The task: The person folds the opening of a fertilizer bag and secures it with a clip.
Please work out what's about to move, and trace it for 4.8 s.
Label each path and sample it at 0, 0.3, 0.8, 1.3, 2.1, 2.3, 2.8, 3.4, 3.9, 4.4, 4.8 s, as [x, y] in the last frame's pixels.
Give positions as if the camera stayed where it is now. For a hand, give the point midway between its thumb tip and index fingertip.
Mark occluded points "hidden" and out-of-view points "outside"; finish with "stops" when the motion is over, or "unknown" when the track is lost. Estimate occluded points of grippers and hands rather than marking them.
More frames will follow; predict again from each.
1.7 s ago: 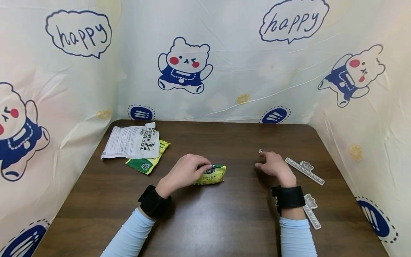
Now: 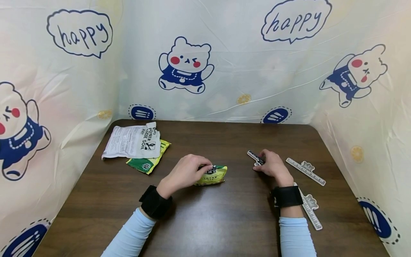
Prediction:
white plastic bag clip: [260, 161] [258, 162] [259, 164] [250, 164] [241, 163] [241, 163] [236, 167] [231, 168] stops
right hand: [251, 162] [251, 159] [252, 158] [243, 161] [236, 162] [237, 162] [232, 166] [228, 168] stops

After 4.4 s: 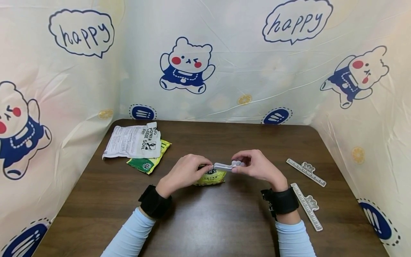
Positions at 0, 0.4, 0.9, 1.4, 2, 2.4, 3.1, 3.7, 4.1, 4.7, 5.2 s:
white plastic bag clip: [231, 168] [232, 168] [232, 167] [229, 168] [230, 167] [230, 167] [228, 167] [227, 167] [227, 167] [223, 167] [223, 168]
left hand: [206, 168] [200, 167] [201, 168] [204, 169] [195, 165] [197, 165] [200, 167] [195, 166] stops
right hand: [227, 168] [229, 169] [229, 169] [227, 168] [226, 167] [226, 166] [223, 167] [223, 168] [223, 168] [218, 168] [219, 169]

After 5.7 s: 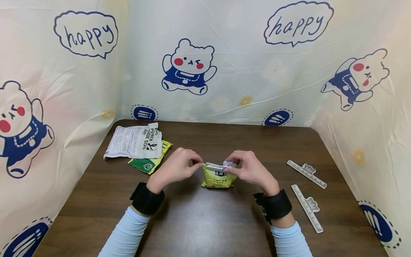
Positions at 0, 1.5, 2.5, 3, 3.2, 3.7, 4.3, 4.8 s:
small yellow fertilizer bag: [218, 178] [220, 176] [220, 171] [220, 170] [217, 170] [214, 168] [222, 164] [226, 161]
white plastic bag clip: [223, 168] [224, 163] [220, 157] [220, 158] [221, 157] [222, 158] [228, 153] [231, 151]
left hand: [197, 166] [205, 163] [205, 192] [204, 194] [203, 197] stops
right hand: [219, 168] [226, 170] [222, 161] [220, 163] [213, 172] [209, 179] [218, 172] [212, 172]

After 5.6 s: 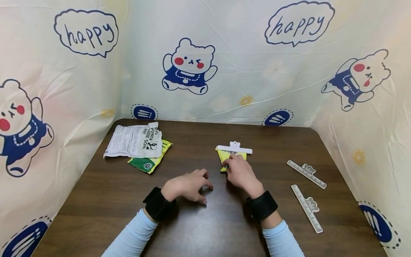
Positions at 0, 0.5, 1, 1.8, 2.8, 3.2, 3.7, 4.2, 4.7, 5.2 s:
small yellow fertilizer bag: [231, 158] [238, 155] [245, 151] [248, 151] [253, 147] [255, 145] [257, 143] stops
white plastic bag clip: [234, 148] [242, 145] [248, 142] [249, 141] [254, 137] [256, 134] [258, 133] stops
right hand: [220, 169] [226, 165] [231, 161] [232, 163] [238, 160] [240, 159] [241, 157] [242, 156] [227, 168] [222, 177]

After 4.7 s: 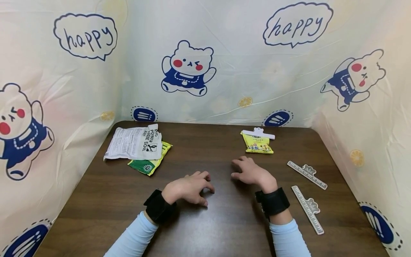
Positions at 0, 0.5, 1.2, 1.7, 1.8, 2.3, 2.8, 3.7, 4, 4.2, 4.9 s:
yellow and green fertilizer bag: [150, 161] [150, 161] [150, 161] [150, 161] [150, 161] [156, 160] [160, 155] [164, 153] [165, 153] [165, 153] [170, 154]
left hand: [205, 200] [205, 200] [185, 183] [145, 176] [144, 177] [146, 175] [152, 174] [168, 161] [169, 166] [170, 165] [179, 164]
right hand: [227, 169] [221, 178] stops

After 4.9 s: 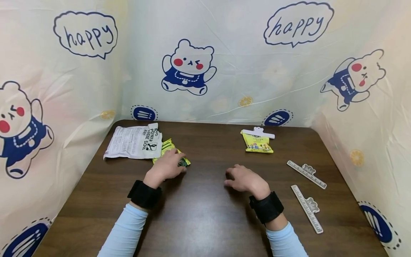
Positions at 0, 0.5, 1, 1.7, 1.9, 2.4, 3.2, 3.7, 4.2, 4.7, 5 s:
yellow and green fertilizer bag: [171, 153] [171, 156] [178, 157] [196, 159] [198, 159] [199, 159] [206, 158] [207, 160] [211, 166] stops
left hand: [179, 163] [172, 167] [177, 168] [193, 175] [201, 177] [186, 161] [192, 165] [189, 164] [197, 175] [201, 180] [201, 172]

